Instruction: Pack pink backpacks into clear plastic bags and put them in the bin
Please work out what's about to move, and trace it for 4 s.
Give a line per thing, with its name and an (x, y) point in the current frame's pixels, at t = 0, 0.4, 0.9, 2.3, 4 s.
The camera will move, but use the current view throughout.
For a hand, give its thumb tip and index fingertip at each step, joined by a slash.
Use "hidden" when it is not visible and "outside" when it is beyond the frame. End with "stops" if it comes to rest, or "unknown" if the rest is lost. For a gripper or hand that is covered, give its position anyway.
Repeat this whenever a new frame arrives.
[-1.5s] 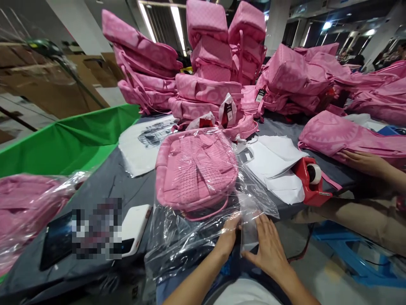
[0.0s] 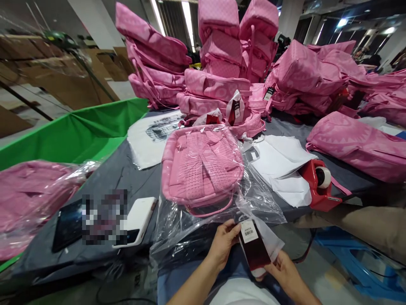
left hand: (244, 223)/(241, 226) (246, 225)/(242, 227) (256, 230)/(261, 237) unknown
right hand: (261, 261)/(255, 255) (257, 235)/(257, 228) (265, 244)/(258, 232) (264, 215)/(270, 197) (241, 204)/(235, 210)

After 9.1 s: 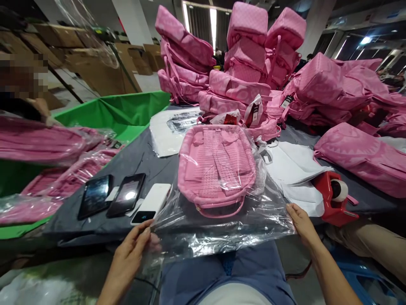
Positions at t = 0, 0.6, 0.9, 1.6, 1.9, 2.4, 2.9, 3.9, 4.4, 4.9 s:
clear plastic bag: (219, 193) (219, 191) (219, 192) (221, 178) (222, 178) (222, 178) (223, 174) (216, 175) (217, 176) (221, 174)
strip of clear tape: hidden hidden hidden hidden hidden hidden hidden (348, 209) (357, 229) (274, 193)
left hand: (154, 230)/(153, 224) (147, 252)/(154, 243) (152, 247)/(165, 233) (156, 204)/(156, 197) (225, 212)/(221, 195) (217, 206)/(214, 206) (220, 193)/(216, 199) (223, 193)/(216, 201) (223, 193)/(215, 201) (220, 192)/(216, 197)
right hand: (286, 205)/(287, 212) (292, 224)/(289, 217) (293, 220)/(284, 216) (283, 187)/(281, 192) (285, 187)/(283, 190) (285, 186)/(283, 190) (286, 184)/(285, 189) (358, 205)/(354, 213) (358, 220)/(361, 230) (285, 195)/(289, 205)

